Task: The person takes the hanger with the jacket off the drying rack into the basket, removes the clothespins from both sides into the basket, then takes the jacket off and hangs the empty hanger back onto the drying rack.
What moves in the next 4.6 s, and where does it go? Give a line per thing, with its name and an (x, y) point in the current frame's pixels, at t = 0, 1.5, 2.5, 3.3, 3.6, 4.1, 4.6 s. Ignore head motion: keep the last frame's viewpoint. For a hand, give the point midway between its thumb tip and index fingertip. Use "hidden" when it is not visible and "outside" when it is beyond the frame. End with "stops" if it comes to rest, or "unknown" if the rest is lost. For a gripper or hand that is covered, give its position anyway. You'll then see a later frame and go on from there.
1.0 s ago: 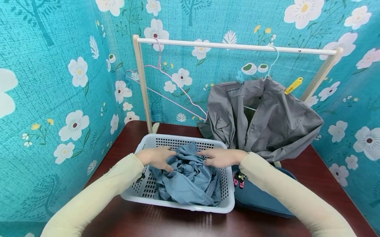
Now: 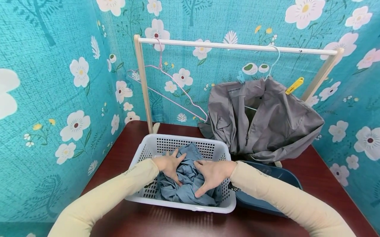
left hand: (188, 169) (182, 171) (174, 125) (146, 99) (147, 96) (152, 99) (151, 100)
right hand: (196, 176) (195, 178) (220, 147) (274, 121) (294, 110) (315, 101) (312, 110)

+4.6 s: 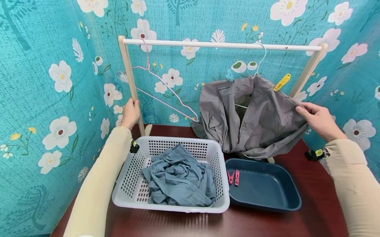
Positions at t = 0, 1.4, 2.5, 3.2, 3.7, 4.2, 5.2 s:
gray jacket: (252, 118) (250, 120) (247, 120) (246, 125) (245, 129) (245, 133) (232, 133)
light blue hanger: (254, 77) (250, 78) (245, 79) (240, 92) (237, 100) (236, 109) (221, 107)
yellow clothespin: (282, 82) (280, 82) (278, 82) (272, 93) (269, 100) (269, 107) (255, 104)
light blue clothespin: (230, 76) (225, 77) (220, 78) (214, 94) (211, 104) (210, 115) (193, 114)
right hand: (300, 106) (298, 109) (298, 109) (293, 116) (291, 120) (292, 124) (277, 120)

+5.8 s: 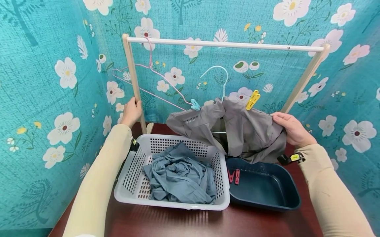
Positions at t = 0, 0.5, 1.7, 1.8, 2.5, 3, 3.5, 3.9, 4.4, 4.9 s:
light blue hanger: (223, 100) (220, 102) (225, 102) (225, 101) (226, 101) (226, 101) (225, 99) (223, 96) (221, 92) (220, 90)
yellow clothespin: (253, 100) (250, 101) (255, 102) (255, 102) (255, 101) (255, 102) (265, 102) (272, 112) (273, 131) (259, 156)
left hand: (142, 102) (148, 107) (187, 118) (187, 117) (188, 117) (188, 117) (187, 117) (187, 116) (186, 114) (185, 113)
right hand: (274, 119) (271, 119) (271, 118) (271, 116) (261, 94) (261, 96) (273, 94) (277, 106) (276, 125) (262, 150)

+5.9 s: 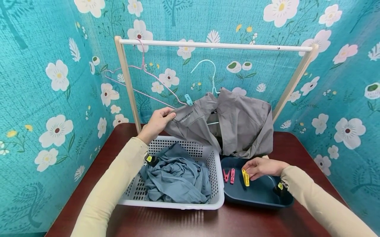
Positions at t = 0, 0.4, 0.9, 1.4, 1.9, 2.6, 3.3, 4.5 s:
light blue hanger: (214, 92) (214, 92) (215, 92) (214, 92) (215, 92) (217, 92) (219, 95) (223, 96)
light blue clothespin: (189, 99) (189, 100) (189, 100) (189, 100) (190, 100) (191, 101) (193, 104) (196, 105)
right hand: (247, 172) (247, 174) (246, 176) (247, 174) (247, 165) (234, 135) (216, 109) (198, 104)

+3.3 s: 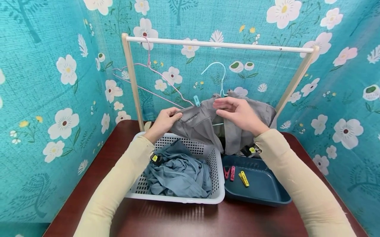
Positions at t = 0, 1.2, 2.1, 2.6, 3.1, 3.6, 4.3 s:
gray jacket: (227, 124) (229, 125) (227, 123) (226, 118) (225, 115) stops
light blue hanger: (222, 93) (226, 94) (222, 92) (219, 86) (218, 83) stops
light blue clothespin: (197, 101) (199, 103) (211, 114) (231, 137) (245, 151) (254, 167) (254, 176)
left hand: (186, 114) (189, 114) (185, 112) (184, 109) (183, 107) stops
right hand: (219, 106) (202, 101) (216, 108) (235, 132) (248, 145) (254, 162) (256, 172)

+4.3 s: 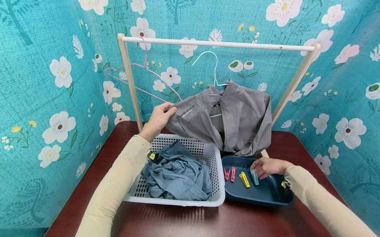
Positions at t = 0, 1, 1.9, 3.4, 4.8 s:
gray jacket: (224, 115) (224, 116) (225, 121) (229, 129) (230, 130)
light blue hanger: (216, 83) (217, 83) (217, 89) (215, 100) (204, 109)
left hand: (181, 108) (181, 108) (180, 111) (175, 119) (191, 116)
right hand: (256, 173) (254, 173) (253, 142) (256, 108) (257, 116)

